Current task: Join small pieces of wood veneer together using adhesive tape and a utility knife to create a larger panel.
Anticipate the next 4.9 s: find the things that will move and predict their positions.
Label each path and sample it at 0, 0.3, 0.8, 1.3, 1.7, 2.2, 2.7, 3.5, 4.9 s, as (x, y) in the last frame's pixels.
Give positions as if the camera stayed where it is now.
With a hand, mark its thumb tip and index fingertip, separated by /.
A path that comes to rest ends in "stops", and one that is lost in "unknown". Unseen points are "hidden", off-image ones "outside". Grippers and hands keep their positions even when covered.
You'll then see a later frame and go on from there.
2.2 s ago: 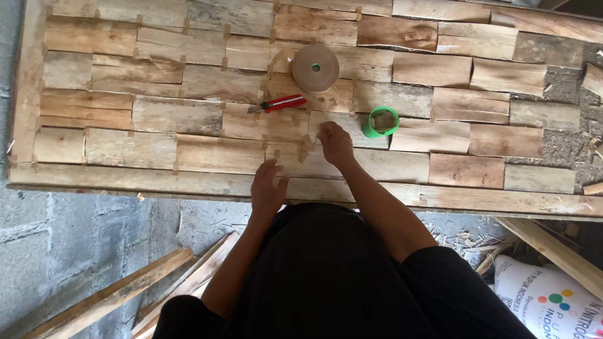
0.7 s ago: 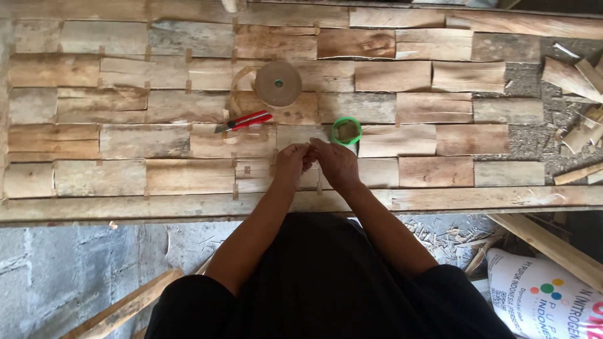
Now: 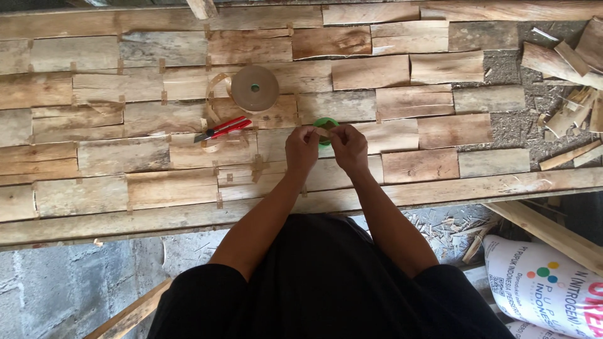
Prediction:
short brown paper tape piece: (323, 133) (324, 133) (328, 132) (332, 133) (332, 135) (330, 135) (329, 134) (344, 131) (384, 75)
left hand: (316, 130)/(316, 130) (319, 129)/(303, 124) (327, 128)/(319, 131) (323, 128)/(316, 120) (327, 137)/(324, 131) (323, 135)/(318, 121) (323, 134)/(318, 122) (335, 134)/(328, 117) (337, 137)/(329, 124)
right hand: (332, 133)/(333, 132) (328, 131)/(341, 124) (331, 134)/(343, 128) (342, 132)/(349, 124) (341, 132)/(346, 122) (337, 131)/(351, 120) (329, 134)/(338, 133) (350, 131)/(348, 131) (384, 76)/(385, 76)

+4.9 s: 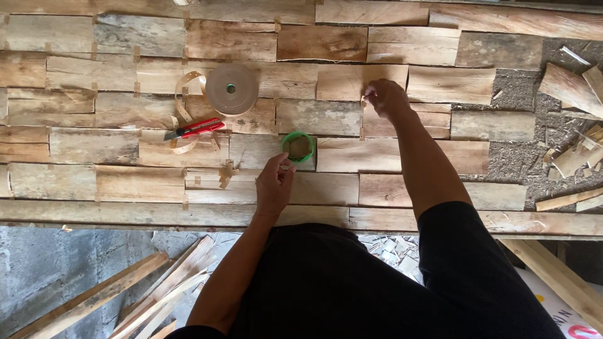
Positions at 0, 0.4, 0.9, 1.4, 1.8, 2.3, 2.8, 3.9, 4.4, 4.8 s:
left hand: (292, 168)/(286, 154) (295, 168)/(289, 154) (294, 168)/(287, 155) (294, 169)/(287, 155) (293, 170)/(287, 156) (294, 169)/(287, 156) (291, 171)/(286, 157) (239, 193)/(230, 185) (210, 203)/(201, 197) (195, 212)/(187, 206)
right hand: (366, 97)/(367, 97) (362, 100)/(366, 97) (361, 101)/(366, 96) (362, 97)/(364, 98) (370, 95)/(365, 95) (350, 120)/(363, 92) (349, 134)/(361, 107) (352, 143)/(363, 120) (272, 195)/(275, 184) (236, 169)/(237, 165)

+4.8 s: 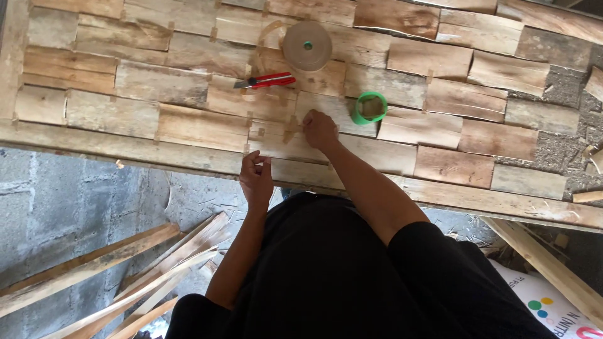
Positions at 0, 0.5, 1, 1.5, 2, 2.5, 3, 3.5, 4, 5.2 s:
short brown paper tape piece: (301, 125) (305, 130) (304, 133) (310, 142) (309, 143) (322, 139) (363, 136) (384, 128) (386, 116) (376, 118)
left hand: (269, 158)/(259, 152) (260, 159)/(252, 150) (264, 157)/(257, 147) (277, 153)/(273, 142) (303, 140)/(303, 134) (322, 135)/(322, 131) (365, 136)/(364, 132) (383, 125)/(381, 121) (367, 115)/(366, 112) (372, 113)/(357, 113)
right hand: (304, 126)/(306, 123) (313, 125)/(311, 123) (307, 138)/(308, 133) (312, 142)/(321, 133) (313, 142)/(316, 143) (406, 213)/(401, 210) (387, 168)/(391, 161) (386, 129)/(388, 131) (394, 119)/(401, 113) (386, 123)/(383, 118)

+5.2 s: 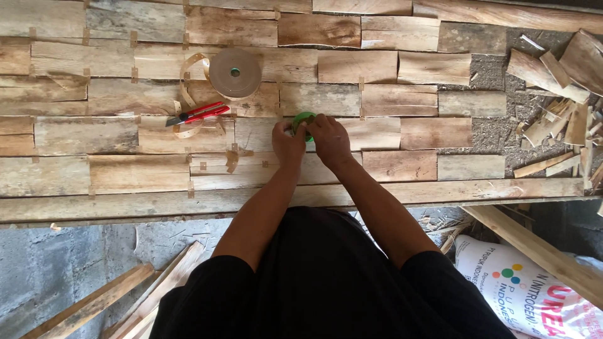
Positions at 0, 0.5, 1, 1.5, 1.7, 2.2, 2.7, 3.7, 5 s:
short brown paper tape piece: (307, 127) (315, 125) (315, 129) (315, 130) (315, 130) (310, 128) (313, 129) (309, 127) (301, 169)
left hand: (303, 123)/(291, 124) (302, 120)/(290, 118) (309, 122)/(306, 119) (310, 130)/(310, 129) (311, 131)/(307, 128) (304, 125)/(304, 123) (306, 129)/(306, 126) (304, 130)/(295, 116) (297, 170)/(288, 158)
right hand: (315, 132)/(311, 128) (324, 127)/(322, 126) (320, 131)/(319, 131) (324, 132)/(319, 129) (323, 132)/(318, 127) (316, 126)/(316, 120) (320, 125)/(315, 118) (310, 125)/(314, 123) (305, 170)/(305, 168)

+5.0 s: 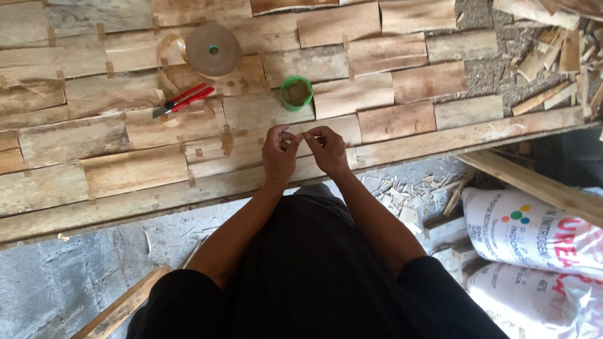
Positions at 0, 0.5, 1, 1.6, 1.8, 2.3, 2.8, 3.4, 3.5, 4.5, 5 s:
short brown paper tape piece: (302, 136) (357, 147) (364, 143) (361, 141) (360, 141) (359, 140) (357, 137) (363, 139) (364, 140) (355, 151) (355, 151)
left hand: (299, 137)/(288, 127) (320, 175)/(316, 163) (351, 188)/(353, 160) (355, 187)/(352, 161) (355, 186)/(353, 159) (359, 185)/(356, 156) (358, 186)/(355, 158) (359, 188)/(355, 161) (359, 187)/(355, 160) (337, 179)/(333, 162) (237, 151)/(235, 145)
right hand: (306, 136)/(307, 134) (365, 142)/(364, 144) (367, 140)/(365, 142) (362, 133)/(359, 136) (361, 134)/(360, 137) (356, 136)/(360, 134) (354, 132)/(363, 127) (360, 138)/(368, 130) (362, 135)/(369, 131) (362, 156)/(366, 140) (359, 171)/(362, 159)

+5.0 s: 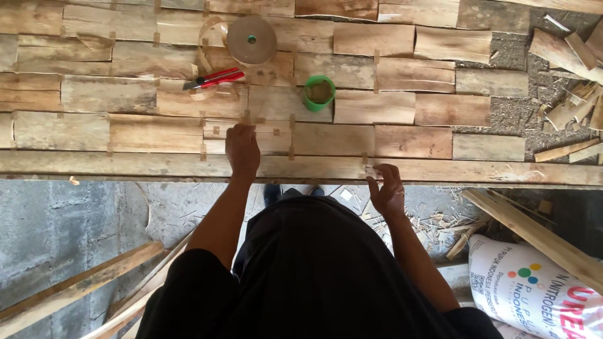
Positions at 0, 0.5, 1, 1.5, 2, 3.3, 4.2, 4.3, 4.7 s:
short brown paper tape piece: (251, 123) (263, 119) (263, 113) (260, 113) (294, 135) (329, 103) (325, 99) (326, 99) (332, 103)
left hand: (255, 134)/(255, 127) (263, 122)/(264, 120) (260, 115)/(260, 112) (258, 114)/(258, 112) (269, 119)/(270, 119) (325, 102)/(324, 97) (325, 96)/(312, 98) stops
right hand: (368, 178)/(374, 167) (350, 176)/(355, 166) (341, 170)/(347, 161) (306, 149)/(310, 137) (295, 139)/(297, 132) (328, 104)/(333, 104) (332, 100)/(330, 98) (333, 102)/(330, 100) (344, 103)/(340, 99)

